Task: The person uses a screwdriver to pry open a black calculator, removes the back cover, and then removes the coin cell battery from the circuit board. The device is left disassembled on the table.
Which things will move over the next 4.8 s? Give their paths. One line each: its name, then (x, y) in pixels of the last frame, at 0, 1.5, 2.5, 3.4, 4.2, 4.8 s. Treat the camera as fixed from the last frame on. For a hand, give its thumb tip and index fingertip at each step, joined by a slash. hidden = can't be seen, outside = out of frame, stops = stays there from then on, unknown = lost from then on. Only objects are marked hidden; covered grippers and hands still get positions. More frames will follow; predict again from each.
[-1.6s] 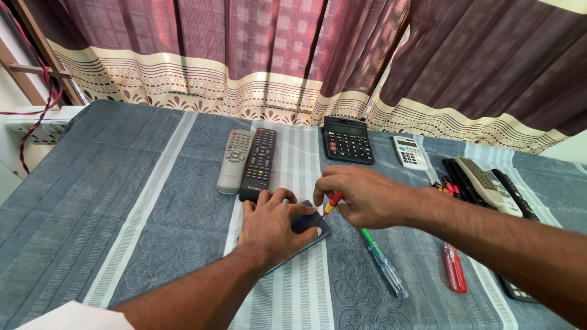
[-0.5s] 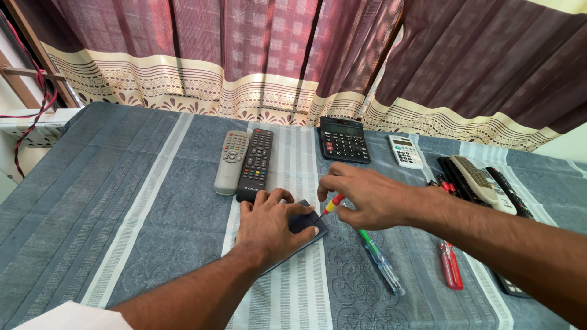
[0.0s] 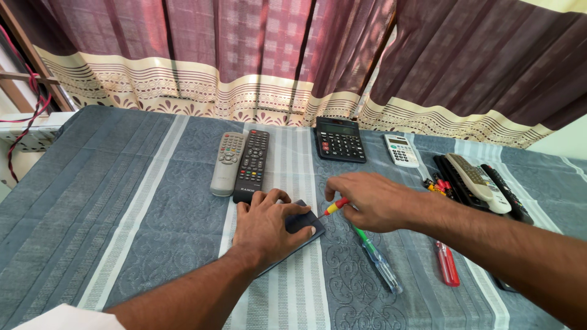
black calculator: (290, 237) (303, 222) (321, 203) (318, 199) (321, 198) (318, 189)
small red and yellow screwdriver: (337, 205) (339, 241) stops
left hand: (311, 238)/(306, 212) (331, 194)/(326, 182) (345, 211)/(319, 171) (318, 201)/(325, 195) (328, 201)/(330, 188) (323, 196)/(316, 191)
right hand: (349, 209)/(334, 199) (342, 186)/(336, 182) (353, 193)/(337, 181) (332, 197)/(320, 197) (337, 196)/(324, 197) (328, 194)/(322, 199)

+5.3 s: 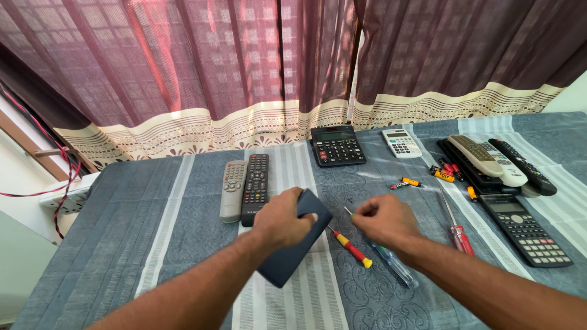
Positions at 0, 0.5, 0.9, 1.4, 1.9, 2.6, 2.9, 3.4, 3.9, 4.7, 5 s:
black calculator: (293, 242) (285, 260) (284, 264) (282, 266) (279, 259) (287, 251) stops
green screwdriver shaft: (352, 215) (340, 208) (320, 225) (313, 225) (304, 217) (292, 220) (292, 221) (298, 220) (302, 222) (300, 222) (291, 224)
clear screwdriver handle: (397, 267) hidden hidden hidden (294, 196) (266, 188) (267, 192) (278, 194) (284, 210) (270, 218) (243, 218)
left hand: (313, 217)/(302, 198) (299, 239)/(290, 208) (296, 243)/(302, 231) (296, 244)/(304, 234) (303, 237)/(303, 230) (307, 262)/(292, 223) (307, 263)/(292, 223) (306, 253)/(294, 224) stops
right hand: (356, 221)/(357, 220) (357, 220)/(356, 214) (339, 221)/(337, 218) (333, 214)/(331, 216) (322, 198)/(317, 183) (307, 191)/(296, 183) (316, 185)/(292, 182) (311, 195)/(308, 184) (316, 193)/(334, 190) (310, 202)/(319, 194) (307, 197)/(295, 208)

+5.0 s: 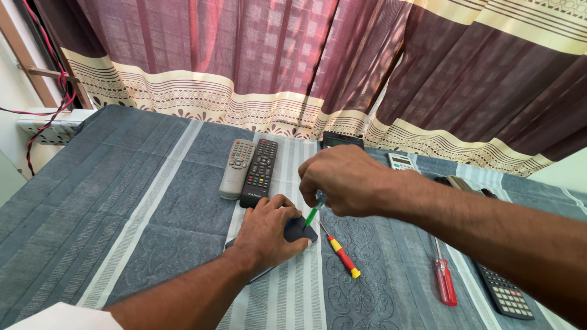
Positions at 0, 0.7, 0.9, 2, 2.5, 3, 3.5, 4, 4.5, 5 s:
black calculator: (283, 241) (288, 239) (290, 238) (293, 237) (289, 233) (292, 238) (291, 248) (295, 246) (296, 246) (297, 258)
green screwdriver shaft: (311, 216) (327, 196) (335, 215) (342, 227) (342, 227) (342, 227) (342, 227) (342, 227) (342, 227) (341, 220)
clear screwdriver handle: (321, 197) (359, 198) (370, 226) (416, 261) (416, 261) (416, 261) (416, 261) (416, 261) (416, 261) (395, 233)
red-handled screwdriver: (444, 280) (444, 280) (444, 280) (431, 266) (432, 273) (413, 249) (416, 274) (395, 242) (386, 237) hidden
left hand: (305, 248)/(298, 218) (302, 256)/(296, 214) (306, 251)/(296, 212) (315, 213)/(299, 189) (309, 208)/(295, 189) (312, 212)/(299, 194) (309, 234)/(298, 208) (305, 257)/(304, 229) (308, 258)/(305, 229) (339, 230)/(342, 217)
right hand: (329, 194)/(314, 202) (351, 201)/(355, 200) (357, 227)/(360, 222) (361, 221)/(350, 213) (340, 222)/(336, 234) (339, 222)/(334, 224) (350, 223)/(347, 224) (379, 245)/(376, 234) (378, 242)/(379, 237) (352, 233)/(353, 218)

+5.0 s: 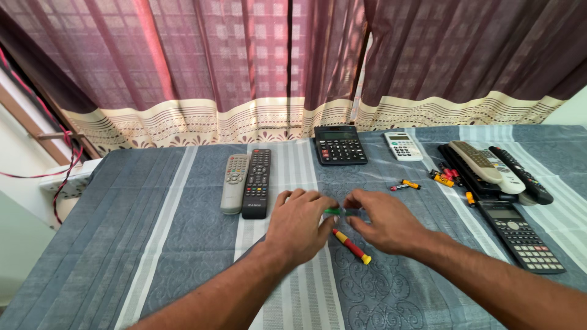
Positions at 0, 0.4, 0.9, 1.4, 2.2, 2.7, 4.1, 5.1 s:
green screwdriver shaft: (332, 211) (328, 192) (325, 183) (313, 170) (306, 156) (296, 155) (322, 168) (321, 207)
clear screwdriver handle: (355, 214) (358, 194) (361, 183) (367, 175) (356, 173) (354, 179) (364, 178) hidden
left hand: (332, 220)/(334, 207) (337, 195)/(335, 194) (339, 186)/(332, 188) (314, 165)/(311, 158) (303, 154)/(302, 151) (292, 151)/(292, 149) (323, 168)/(327, 171) (313, 220)/(295, 205)
right hand: (348, 221)/(349, 206) (347, 201)/(347, 190) (345, 192)/(346, 185) (350, 188)/(350, 181) (338, 192)/(339, 188) (339, 197)/(344, 186) (339, 193)/(338, 188) (329, 212)/(321, 209)

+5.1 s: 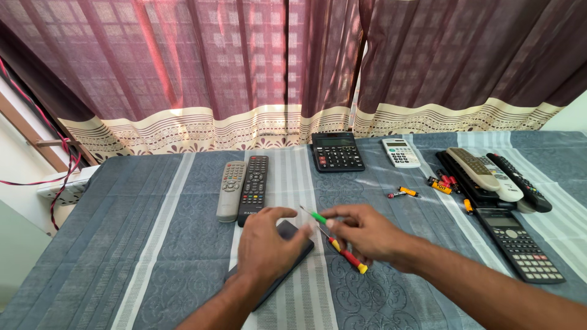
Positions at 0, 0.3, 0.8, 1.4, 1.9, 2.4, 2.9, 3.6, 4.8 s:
green screwdriver shaft: (318, 218) (330, 237) (333, 223) (330, 225) (329, 226) (321, 220) (322, 224) (331, 216) (319, 237)
clear screwdriver handle: hidden hidden (424, 235) hidden hidden (415, 204) (416, 214) (424, 208) (415, 221)
left hand: (310, 231)/(292, 215) (305, 261)/(289, 218) (304, 231)/(288, 213) (309, 237)/(290, 214) (308, 238)/(288, 217) (306, 234)/(288, 218) (303, 238)/(287, 223) (301, 236)/(289, 218) (291, 213)/(277, 207)
right hand: (326, 223)/(319, 219) (339, 245)/(328, 235) (343, 229)/(329, 219) (346, 229)/(333, 223) (334, 231)/(329, 226) (343, 220)/(327, 220) (338, 228)/(328, 226) (339, 222)/(332, 214) (329, 245)/(321, 234)

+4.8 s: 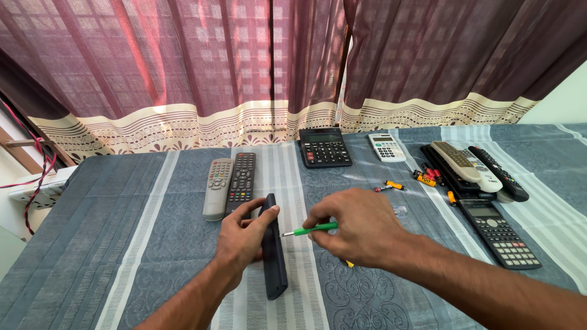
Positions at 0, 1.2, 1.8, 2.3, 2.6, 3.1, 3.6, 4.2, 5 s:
black calculator: (273, 248) (276, 250) (277, 252) (274, 258) (277, 259) (287, 268) (300, 266) stops
dark calculator back cover: hidden hidden hidden hidden hidden (284, 266) (294, 261) (272, 246) (309, 252)
green screwdriver shaft: (305, 231) (290, 228) (296, 222) (301, 225) (314, 229) (328, 229) (334, 237) (330, 233) (350, 224)
clear screwdriver handle: (398, 212) hidden (385, 192) (386, 198) (399, 217) (410, 235) (409, 251) (395, 268) (378, 288)
left hand: (277, 208)/(263, 203) (278, 211)/(262, 204) (285, 219)/(266, 206) (294, 244)/(272, 208) (300, 241)/(271, 212) (310, 255)/(288, 215) (320, 251)/(288, 212) (279, 223)/(272, 211) (293, 227)/(302, 221)
right hand: (315, 238)/(308, 228) (302, 230)/(301, 226) (308, 224)/(305, 220) (310, 230)/(303, 221) (307, 236)/(316, 230) (315, 231)/(328, 236) (326, 239)/(335, 241) (335, 249)/(336, 244) (351, 236)/(348, 239)

